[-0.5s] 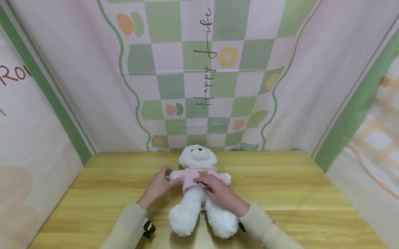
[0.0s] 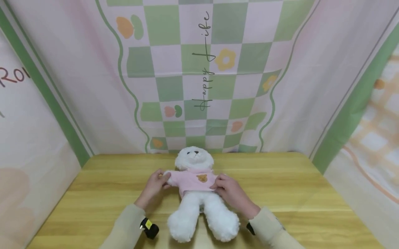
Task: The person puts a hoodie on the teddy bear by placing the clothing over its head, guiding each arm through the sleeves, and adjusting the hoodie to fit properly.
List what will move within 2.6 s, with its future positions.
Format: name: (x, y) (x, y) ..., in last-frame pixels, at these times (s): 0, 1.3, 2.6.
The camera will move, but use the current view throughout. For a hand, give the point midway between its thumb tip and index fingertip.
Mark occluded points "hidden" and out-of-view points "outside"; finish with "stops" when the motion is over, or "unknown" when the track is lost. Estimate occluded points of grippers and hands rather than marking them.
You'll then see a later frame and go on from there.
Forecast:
right hand: (221, 189) (226, 176) unknown

